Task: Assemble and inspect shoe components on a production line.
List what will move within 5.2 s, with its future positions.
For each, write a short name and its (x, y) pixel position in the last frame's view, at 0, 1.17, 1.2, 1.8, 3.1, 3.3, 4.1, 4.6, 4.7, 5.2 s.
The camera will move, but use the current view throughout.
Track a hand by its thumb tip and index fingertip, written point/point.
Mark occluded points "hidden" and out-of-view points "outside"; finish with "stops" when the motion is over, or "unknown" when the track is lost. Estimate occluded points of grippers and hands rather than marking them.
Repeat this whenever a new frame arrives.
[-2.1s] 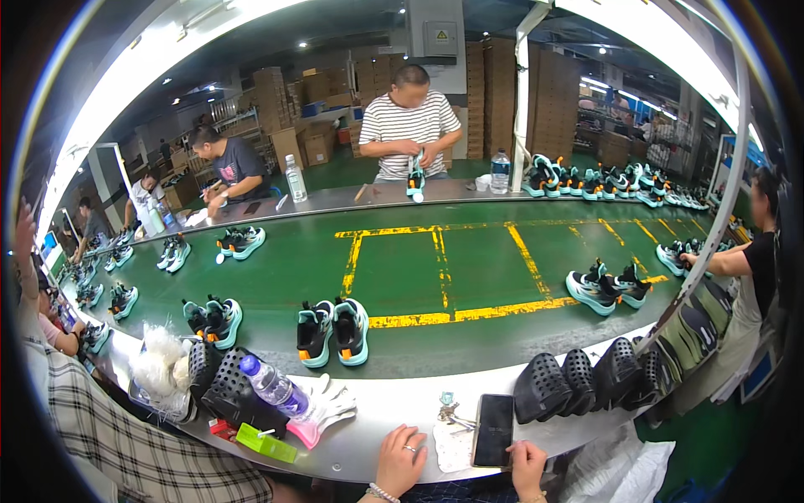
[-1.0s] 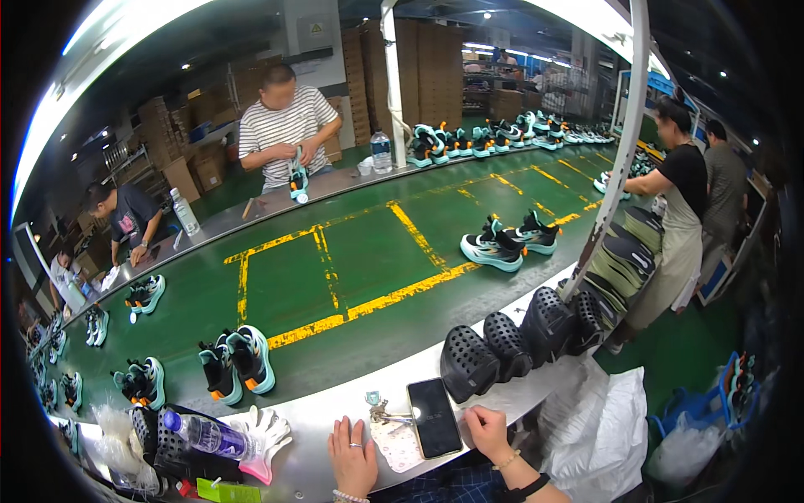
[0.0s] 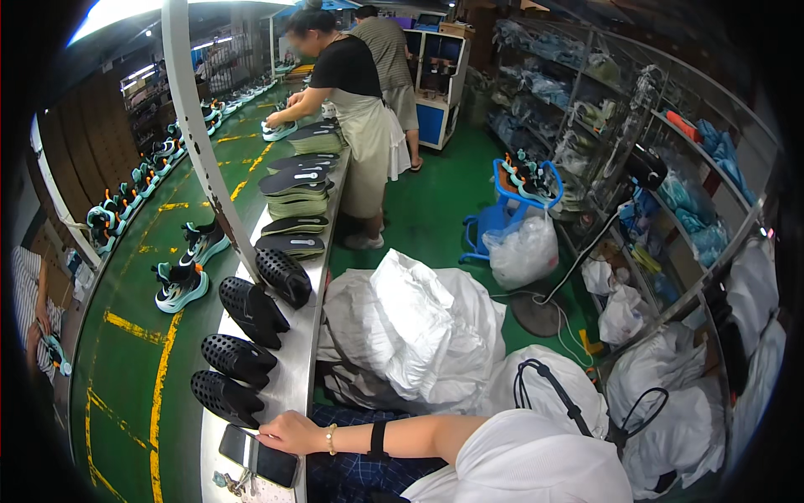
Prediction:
black and mint sneaker: (181, 288) (181, 288) (181, 288) (181, 288) (184, 301) (158, 357) (163, 409) (169, 415) (172, 415) (181, 404)
black and mint sneaker: (205, 243) (205, 243) (205, 243) (194, 260) (205, 273) (173, 325) (176, 375) stops
black perforated shoe insert: hidden hidden hidden hidden hidden hidden (182, 319) (207, 329) (208, 333) (173, 287)
left hand: outside outside/(245, 495) outside/(246, 496) (262, 501)/(246, 494) (264, 484)/(244, 479) (240, 476)/(223, 469) (165, 403)/(166, 403) (166, 405)/(167, 407) (170, 406)/(170, 408) (177, 393)/(178, 396)
right hand: (261, 437)/(270, 437) (257, 429)/(258, 428) (253, 431)/(252, 429) (173, 272)/(177, 267) (185, 290)/(187, 274) (155, 343)/(159, 328) (187, 285)/(180, 286) (205, 326)/(193, 333) (211, 329)/(206, 333) (187, 277)/(174, 265)

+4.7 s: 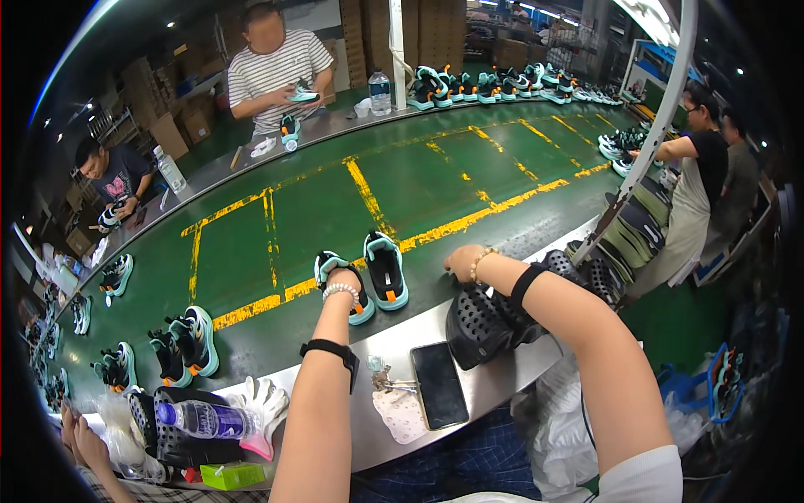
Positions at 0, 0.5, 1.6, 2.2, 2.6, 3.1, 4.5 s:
black and mint sneaker: (342, 284) (361, 286) (355, 288) (353, 292) (347, 292) (355, 289) (371, 280)
black perforated shoe insert: (457, 274) (495, 228) (533, 287) (515, 298) (506, 298) (530, 290) (530, 290)
black perforated shoe insert: hidden hidden hidden hidden hidden (590, 267) (626, 263)
left hand: (348, 276)/(345, 275) (367, 275)/(364, 276) (357, 280)/(356, 275) (352, 280)/(351, 276) (358, 279)/(358, 275) (360, 276)/(358, 272) (379, 275)/(374, 267)
right hand: (462, 273)/(451, 269) (512, 232)/(509, 209) (539, 307)/(556, 292) (533, 289)/(545, 280) (529, 282)/(540, 287) (520, 314)/(527, 306) (638, 289)/(616, 276)

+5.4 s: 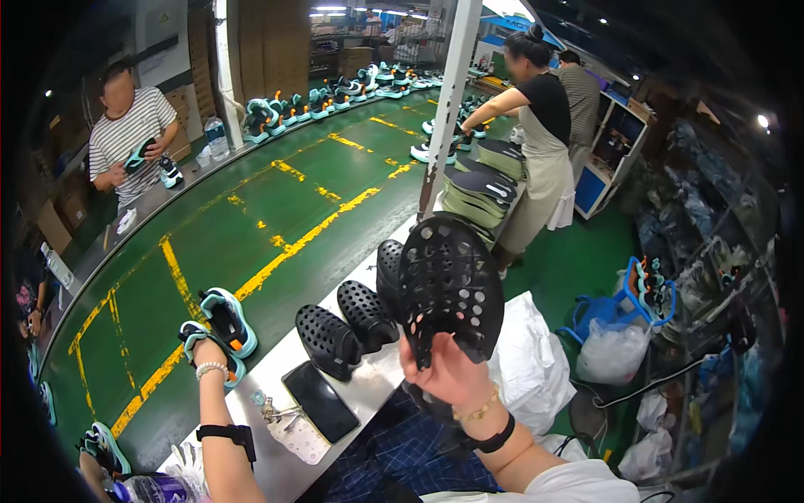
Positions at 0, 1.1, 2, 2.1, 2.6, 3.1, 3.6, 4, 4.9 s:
black and mint sneaker: (210, 353) (210, 356) (173, 376) (173, 376) (198, 363) (182, 372) (203, 360) (197, 364) (181, 356)
black perforated shoe insert: (451, 287) (386, 328) (219, 396) (214, 393) (194, 352) hidden hidden hidden hidden
black perforated shoe insert: hidden hidden hidden hidden hidden hidden (458, 252) (455, 244) (526, 232)
left hand: (213, 343)/(207, 338) (221, 358)/(218, 360) (213, 397)/(193, 388) (206, 394)/(190, 387) (173, 354)/(176, 351) (172, 365)/(182, 363) (202, 354)/(187, 342) (198, 364)/(173, 350) (202, 332)/(201, 336)
right hand: (466, 318)/(413, 319) (418, 332)/(396, 336) (227, 410)/(246, 388) (221, 403)/(238, 383) (197, 361)/(200, 341) (181, 368)/(190, 369) (304, 355)/(321, 339) (459, 253)/(470, 241) (520, 248)/(530, 237)

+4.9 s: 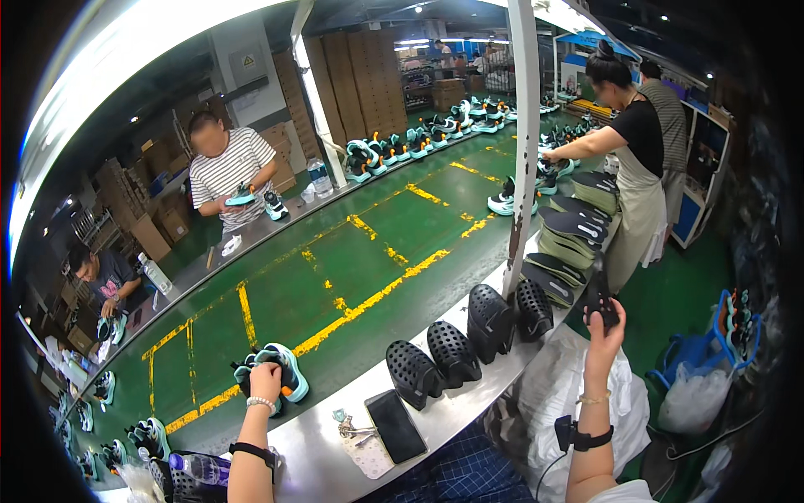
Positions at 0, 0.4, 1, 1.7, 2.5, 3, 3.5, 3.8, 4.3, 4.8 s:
black and mint sneaker: (255, 384) (237, 389) stops
black and mint sneaker: (286, 372) (307, 367) (304, 370) (288, 372) (261, 392) (293, 370) (293, 375) (264, 377) stops
black perforated shoe insert: (599, 299) (624, 321) (573, 313) (278, 381) hidden hidden hidden hidden hidden hidden
left hand: (276, 368)/(276, 370) (293, 361)/(292, 356) (305, 375)/(303, 378) (295, 387)/(297, 382) (277, 416)/(269, 410) (292, 390)/(288, 379) (296, 376)/(272, 360) (247, 365)/(225, 351) (317, 382)/(320, 379) (322, 384)/(325, 386)
right hand: (595, 314)/(608, 299) (618, 335)/(624, 326) (585, 332)/(585, 320) (301, 378)/(310, 361) (270, 401)/(273, 399) (289, 375)/(290, 373) (293, 414)/(292, 389) (324, 444)/(315, 437) (467, 386)/(460, 392) (466, 385)/(462, 387)

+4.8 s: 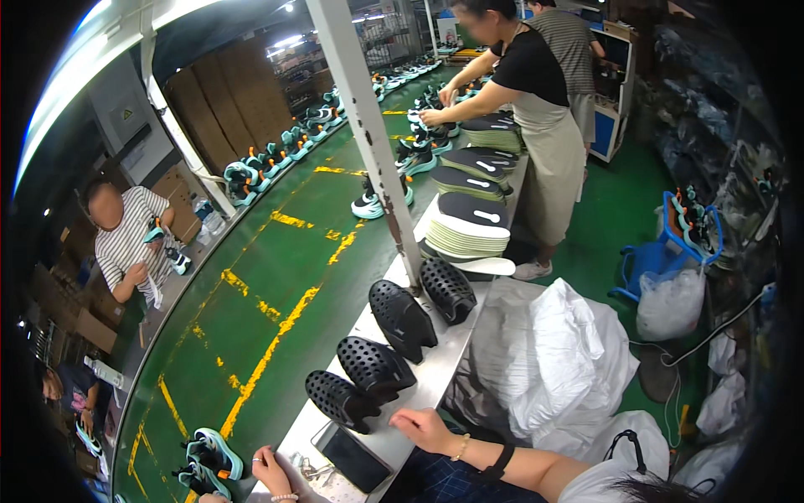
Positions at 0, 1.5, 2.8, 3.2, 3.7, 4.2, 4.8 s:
bunch of black and green insoles: (472, 214) (465, 195) (456, 180) (456, 188) (458, 182) stops
left hand: (264, 450)/(268, 450) (274, 443)/(273, 442) (278, 435)/(276, 435) (278, 432)/(277, 433) (282, 429)/(280, 429) (283, 425)/(279, 426) (286, 421)/(282, 422)
right hand: (394, 420)/(391, 421) (475, 193)/(479, 179) (463, 205)/(455, 172) (468, 210)/(468, 173) (472, 207)/(466, 171) (473, 203)/(464, 169) (466, 196)/(462, 162)

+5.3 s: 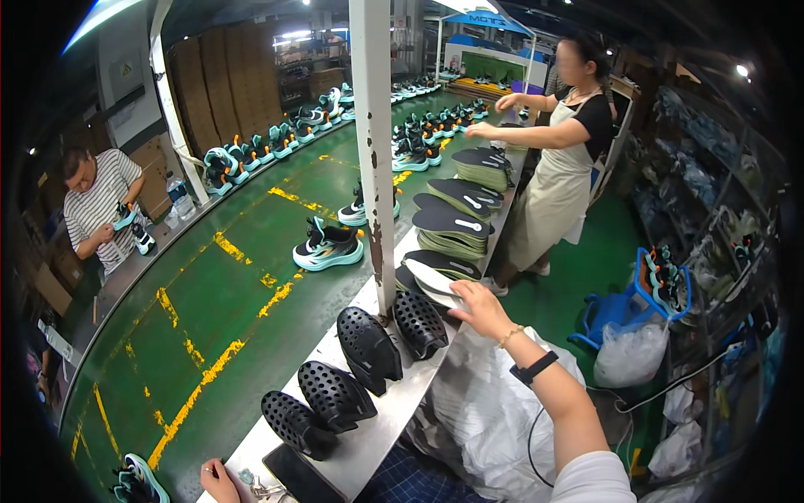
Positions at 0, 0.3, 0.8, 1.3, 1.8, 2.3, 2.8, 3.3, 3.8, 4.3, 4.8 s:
bunch of black and green insoles: (450, 224) (450, 224) (450, 209) (442, 211) (443, 207) (471, 166) (441, 207) (455, 180) (442, 204) (451, 205) (451, 205)
pair of black insoles with white undersides: (435, 284) (446, 267) (434, 266) stops
left hand: (217, 462)/(214, 459) (218, 459)/(216, 458) (219, 457)/(217, 455) (223, 455)/(219, 454) (224, 451)/(219, 449) (225, 449)/(221, 448) (227, 448)/(223, 447) (231, 445)/(226, 444) (233, 443)/(227, 442) (231, 443)/(233, 445) (232, 439)/(236, 440)
right hand: (453, 311)/(453, 288) (465, 283)/(466, 276) (464, 204)/(467, 200) (454, 238)/(455, 197) (455, 233)/(457, 197) (466, 193)/(485, 163) (449, 231)/(458, 201) (460, 201)/(471, 174) (447, 230)/(457, 196) (474, 246)/(479, 234) (453, 252)/(463, 233)

